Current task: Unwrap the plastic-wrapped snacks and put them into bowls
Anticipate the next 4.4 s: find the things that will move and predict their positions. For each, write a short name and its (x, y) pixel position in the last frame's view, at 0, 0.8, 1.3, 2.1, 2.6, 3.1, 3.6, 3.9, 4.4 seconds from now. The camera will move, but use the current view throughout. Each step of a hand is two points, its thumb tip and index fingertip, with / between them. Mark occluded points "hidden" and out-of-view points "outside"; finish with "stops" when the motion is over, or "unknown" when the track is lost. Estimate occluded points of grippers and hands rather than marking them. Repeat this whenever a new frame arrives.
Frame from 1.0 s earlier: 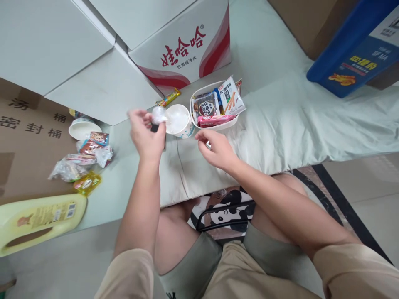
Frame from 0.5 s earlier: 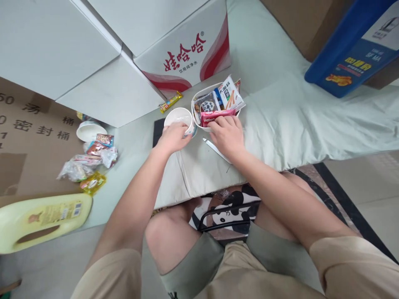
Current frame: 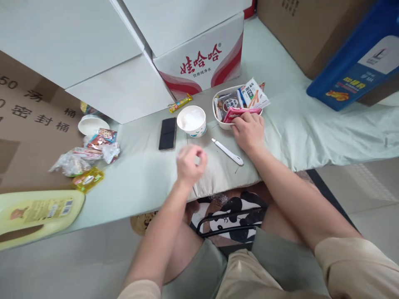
white bowl filled with snack packets: (237, 105) (266, 59) hidden hidden hidden hidden hidden hidden hidden
clear plastic bowl: hidden hidden hidden (68, 125) (84, 114) (82, 116) (27, 135) (107, 148) (187, 78)
left hand: (201, 151)/(202, 156) (216, 166)/(213, 175) (221, 173)/(215, 178) (198, 176)/(194, 179) unknown
right hand: (233, 125)/(232, 126) (265, 86)/(267, 84) (252, 77)/(256, 69) (117, 130)/(115, 132) (96, 117)/(100, 116) (89, 120)/(96, 121) (43, 133)/(41, 135) (112, 139)/(110, 143) (169, 114)/(172, 118)

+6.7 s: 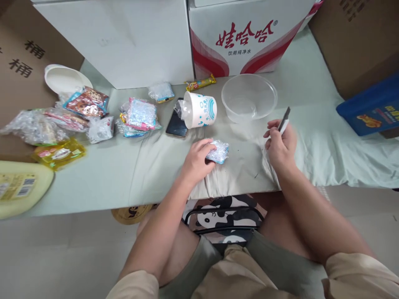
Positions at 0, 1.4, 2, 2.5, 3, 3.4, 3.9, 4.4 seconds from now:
crumpled plastic wrap wad: (183, 109) (208, 93) (219, 89) stops
white utility knife: hidden (237, 153) (242, 150) (242, 146) (235, 146) (261, 137) stops
white paper cup with blue pattern: (199, 110) (219, 104) (222, 92) (219, 94) stops
blue and brown snack packet: (217, 152) (231, 151) (236, 149) (220, 147) (210, 144) (215, 143) (228, 154) (220, 151)
clear plastic wrap sheet: (217, 152) (231, 151) (236, 149) (220, 147) (210, 144) (216, 141) (203, 150) (214, 151)
left hand: (209, 160)/(216, 150) (207, 106)/(214, 99) (217, 110)/(220, 95) (221, 152)/(207, 136) (210, 155)/(203, 129) (217, 147)/(212, 148) (188, 140)/(180, 140) (193, 154)/(194, 150)

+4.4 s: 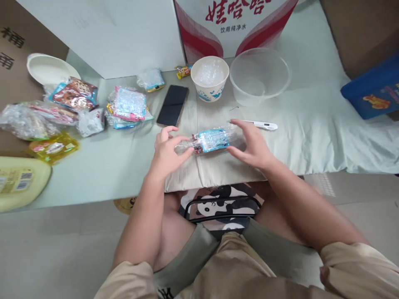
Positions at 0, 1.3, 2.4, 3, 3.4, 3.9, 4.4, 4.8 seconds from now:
black smartphone: (173, 106) (179, 97) (170, 106) stops
blue and brown snack packet: (211, 140) (207, 158) (208, 152) (220, 137) (250, 120) (270, 54) (252, 91) (252, 91)
clear plastic wrap sheet: (206, 141) (187, 179) (198, 169) (197, 166) (205, 150) (207, 149) (199, 157) (208, 168)
left hand: (185, 145)/(185, 141) (184, 110)/(173, 89) (197, 148)/(200, 148) (191, 170)/(198, 142) (176, 153)/(186, 143) (179, 149)/(190, 140) (184, 156)/(193, 141) (177, 145)/(179, 143)
right hand: (234, 142)/(229, 128) (216, 163)/(206, 153) (213, 162)/(205, 143) (220, 145)/(215, 131) (255, 122)/(249, 111) (263, 70)/(271, 39) (222, 148)/(213, 147) (232, 174)/(217, 154)

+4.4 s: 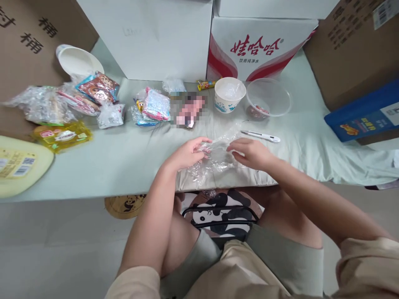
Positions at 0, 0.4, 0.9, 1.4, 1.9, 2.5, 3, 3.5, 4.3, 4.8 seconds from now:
clear plastic wrap sheet: (216, 158) (220, 170) (222, 166) (227, 173) (221, 183) (220, 147) (222, 154) (221, 155) (225, 167) (226, 155)
left hand: (203, 155)/(211, 143) (200, 144)/(201, 142) (203, 165)/(205, 147) (205, 157)/(197, 162) (210, 140)/(205, 148) (220, 145)/(220, 144) (215, 148)/(213, 147) (220, 148)/(214, 151) (219, 145)/(211, 134) (219, 147)/(218, 142)
right hand: (238, 151)/(229, 150) (243, 176)/(230, 157) (245, 162)/(241, 151) (259, 162)/(257, 164) (231, 168)/(225, 154) (233, 138)/(225, 144) (248, 146)/(236, 143) (238, 154)/(235, 145) (236, 157)/(236, 148) (241, 147)/(241, 147)

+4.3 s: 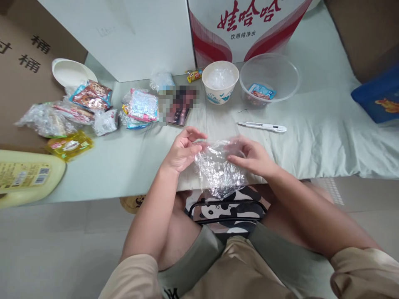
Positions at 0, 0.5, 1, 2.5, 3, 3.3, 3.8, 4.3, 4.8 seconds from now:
white utility knife: (263, 126) (263, 126) (263, 126) (263, 126) (263, 126) (263, 126) (263, 126) (263, 126) (245, 130)
clear plastic wrap sheet: (218, 166) (221, 153) (221, 139) hidden (221, 79) stops
pink and blue snack packet: (142, 105) (142, 105) (142, 105) (142, 105) (142, 105) (142, 105) (143, 107) (165, 115) (212, 135)
clear plastic wrap sheet: (142, 105) (142, 105) (142, 105) (142, 105) (142, 105) (142, 105) (143, 107) (165, 115) (212, 135)
left hand: (203, 146)/(197, 133) (209, 146)/(209, 140) (205, 143)/(197, 133) (189, 135)/(188, 144) (194, 138)/(188, 150) (194, 138)/(189, 150) (154, 126)/(146, 115) (168, 125)/(146, 115) (209, 145)/(200, 125)
right hand: (226, 157)/(228, 145) (231, 145)/(234, 144) (231, 144)/(237, 134) (201, 87)/(200, 83) (194, 136)/(185, 128) (198, 138)/(189, 127) (217, 157)/(210, 151) (223, 150)/(215, 145) (254, 132)/(250, 131)

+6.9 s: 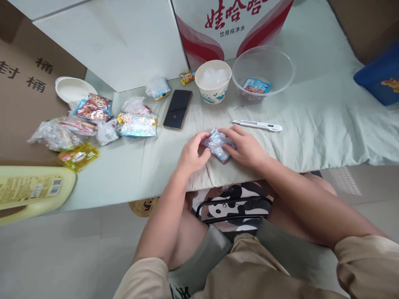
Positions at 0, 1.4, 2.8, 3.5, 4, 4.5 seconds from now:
pink and blue snack packet: (218, 145) (219, 142) (207, 153) (215, 149) (239, 132) (256, 72)
clear plastic wrap sheet: (218, 145) (207, 140) (207, 166) (202, 163) (205, 155) (205, 160)
left hand: (208, 149)/(211, 136) (190, 131)/(189, 131) (184, 161)/(186, 162) (200, 154)/(193, 158) (181, 145)/(172, 147) (190, 146)/(184, 144)
right hand: (224, 145)/(217, 136) (234, 136)/(225, 131) (231, 175)/(228, 178) (219, 160)/(210, 144) (232, 140)/(233, 129) (240, 110)/(235, 102)

